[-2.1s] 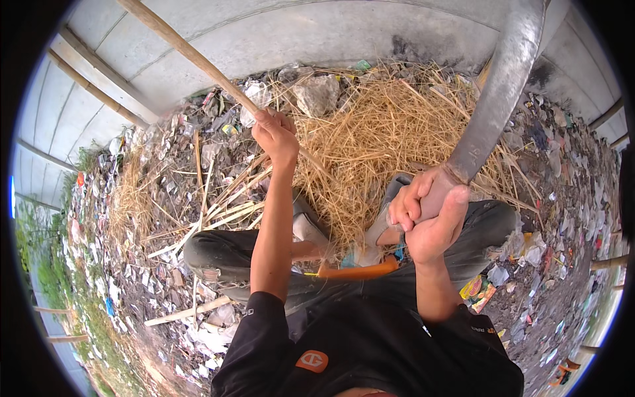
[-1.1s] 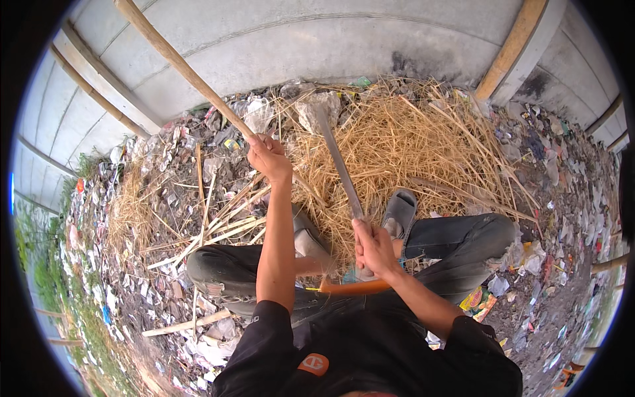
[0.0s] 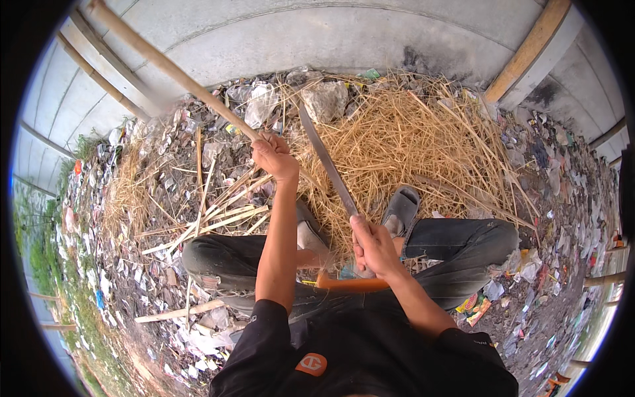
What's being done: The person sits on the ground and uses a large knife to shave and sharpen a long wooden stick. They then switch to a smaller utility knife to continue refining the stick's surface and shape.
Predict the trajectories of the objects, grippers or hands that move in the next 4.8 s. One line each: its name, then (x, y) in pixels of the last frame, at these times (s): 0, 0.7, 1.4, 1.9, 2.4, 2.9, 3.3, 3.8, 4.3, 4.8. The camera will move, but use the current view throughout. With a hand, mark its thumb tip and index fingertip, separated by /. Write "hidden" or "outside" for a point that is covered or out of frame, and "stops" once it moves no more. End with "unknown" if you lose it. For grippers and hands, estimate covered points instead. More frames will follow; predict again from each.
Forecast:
long bamboo stick: (224, 111) (240, 97) (238, 93) (216, 107) (197, 110) (208, 148) (228, 112) (265, 95) (284, 87) (293, 90)
large steel machete: (334, 177) (421, 113) (471, 128) (387, 175) (379, 205) (363, 213) (376, 149) (345, 194) (398, 151) (367, 159)
left hand: (249, 145)/(271, 146) (254, 128)/(274, 137) (253, 125)/(274, 133) (225, 126)/(253, 133) (103, 72)/(149, 69) (86, 94)/(130, 131) (115, 64)/(187, 41) (141, 41)/(222, 20) (175, 16)/(259, 8) (177, 24)/(264, 10)
right hand: (356, 217)/(357, 244) (422, 159)/(403, 186) (422, 191)/(398, 204) (390, 212)/(388, 230) (383, 237)/(382, 256) (370, 247)/(373, 265) (399, 197)/(387, 227) (366, 219)/(362, 247) (405, 229)/(380, 251) (395, 226)/(375, 256)

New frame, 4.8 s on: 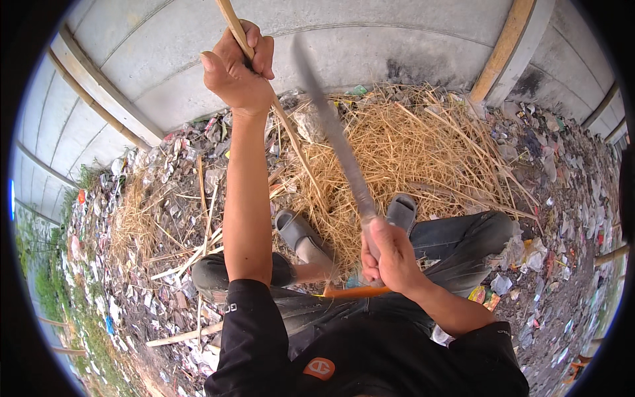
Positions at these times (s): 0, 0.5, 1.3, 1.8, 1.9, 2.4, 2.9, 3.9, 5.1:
long bamboo stick: (281, 113) (261, 113) (266, 113) (267, 107) (269, 104) (270, 108) (261, 116) (274, 115) (263, 124)
large steel machete: (350, 167) (590, 174) (341, 187) (462, 155) (341, 216) (569, 161) (488, 88) (335, 229) (389, 183)
left hand: (182, 64)/(251, 46) (168, 66)/(229, 51) (164, 62)/(225, 52) (190, 47)/(238, 52) (188, 49)/(237, 51) (191, 51)/(238, 53) (187, 48)/(222, 57) (227, 15)/(249, 46) (192, 17)/(205, 46)
right hand: (380, 222)/(368, 254) (575, 222)/(521, 193) (364, 237)/(367, 258) (420, 237)/(397, 239) (358, 250)/(362, 270) (538, 187)/(483, 176) (502, 123)/(464, 150) (344, 256)/(344, 273) (399, 220)/(391, 243)

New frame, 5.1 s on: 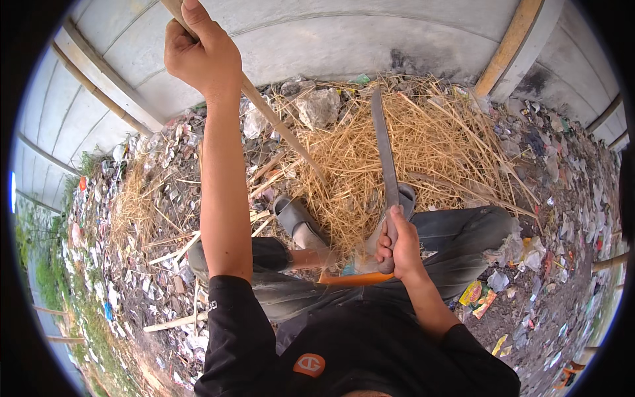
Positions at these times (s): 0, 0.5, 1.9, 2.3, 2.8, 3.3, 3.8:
long bamboo stick: (261, 104) (264, 104) (266, 103) (276, 101) (273, 101) (263, 103) (246, 107)
large steel machete: (388, 169) (385, 180) (355, 197) (545, 117) (510, 81) (385, 134) (360, 212)
left hand: (193, 1)/(206, 28) (197, 10)/(218, 32) (200, 15)/(226, 33) (214, 10)/(240, 33) (216, 13)/(239, 31) (203, 19)/(227, 40) (181, 39)/(207, 56)
right hand: (396, 207)/(388, 230) (392, 217)/(388, 240) (354, 219)/(356, 237) (520, 165)/(441, 145) (518, 131)/(459, 148) (399, 175)/(384, 207) (367, 228)/(364, 249)

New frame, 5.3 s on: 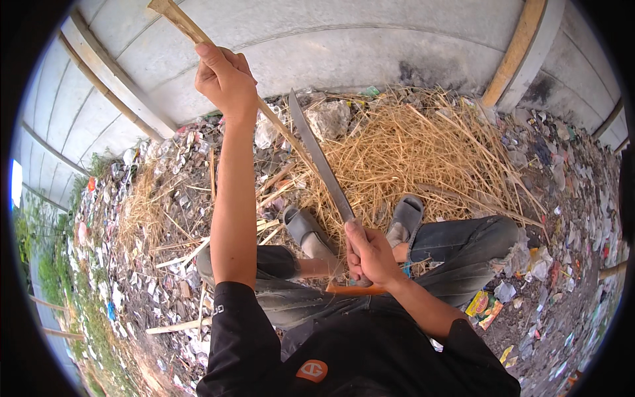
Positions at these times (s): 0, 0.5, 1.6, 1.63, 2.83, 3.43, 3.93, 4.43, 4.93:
long bamboo stick: (269, 114) (274, 115) (277, 109) (279, 109) (265, 113) (255, 121) (280, 110) (287, 110) (249, 127)
large steel machete: (329, 181) (326, 178) (521, 118) (467, 124) (477, 79) (408, 101) (342, 177) (336, 218) (340, 175)
left hand: (200, 45)/(236, 68) (220, 30)/(246, 51) (219, 34)/(241, 58) (221, 32)/(244, 56) (202, 44)/(226, 64) (188, 58)/(211, 76) (222, 38)/(243, 58) (229, 30)/(248, 52) (178, 69)/(200, 82)
right hand: (351, 223)/(354, 251) (353, 212)/(356, 237) (483, 161)/(435, 180) (427, 185)/(402, 205) (448, 132)/(404, 144) (396, 149)/(386, 171) (350, 211)/(355, 233) (336, 237)/(339, 254) (340, 218)/(342, 231)

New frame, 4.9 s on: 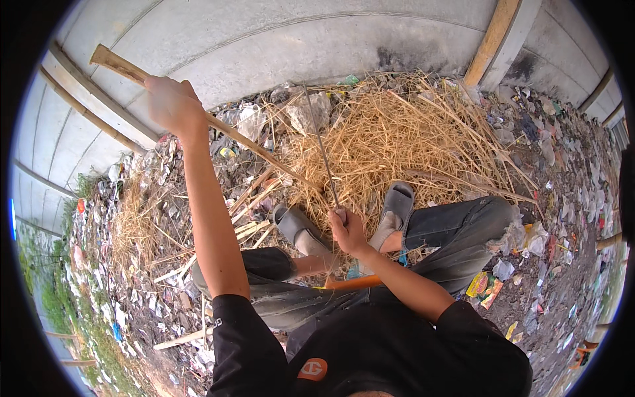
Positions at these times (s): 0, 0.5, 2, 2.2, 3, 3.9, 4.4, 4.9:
long bamboo stick: (228, 130) (188, 163) (247, 115) (262, 113) (255, 114) (243, 128) (220, 139) (223, 132)
large steel machete: (327, 169) (340, 214) (482, 114) (337, 190) (364, 130) (336, 201) (335, 209) (311, 146)
right hand: (331, 213)/(334, 225) (345, 231)/(347, 248) (424, 181)/(383, 177) (348, 211)/(345, 234) (374, 181)/(364, 209) (345, 227)/(351, 248) (346, 221)/(347, 242) (325, 209)/(326, 220)

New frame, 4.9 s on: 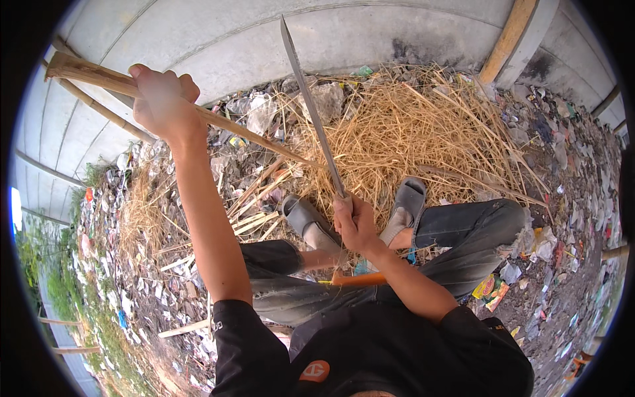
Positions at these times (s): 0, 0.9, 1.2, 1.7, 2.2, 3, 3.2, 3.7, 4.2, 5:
long bamboo stick: (228, 125) (201, 211) (197, 181) (289, 94) (428, 79) (234, 88) (223, 107) (296, 93) (324, 114) (319, 100)
large steel machete: (322, 139) (350, 186) (375, 164) (463, 136) (470, 76) (337, 89) (398, 105) (412, 145) (360, 187) (405, 105)
right hand: (335, 205)/(336, 215) (357, 209)/(362, 230) (366, 201)/(369, 216) (409, 161)/(416, 180) (404, 116)/(408, 116) (341, 176)/(351, 167) (375, 174)/(387, 177) (390, 205)/(401, 207) (361, 241)/(371, 248) (422, 160)/(405, 188)

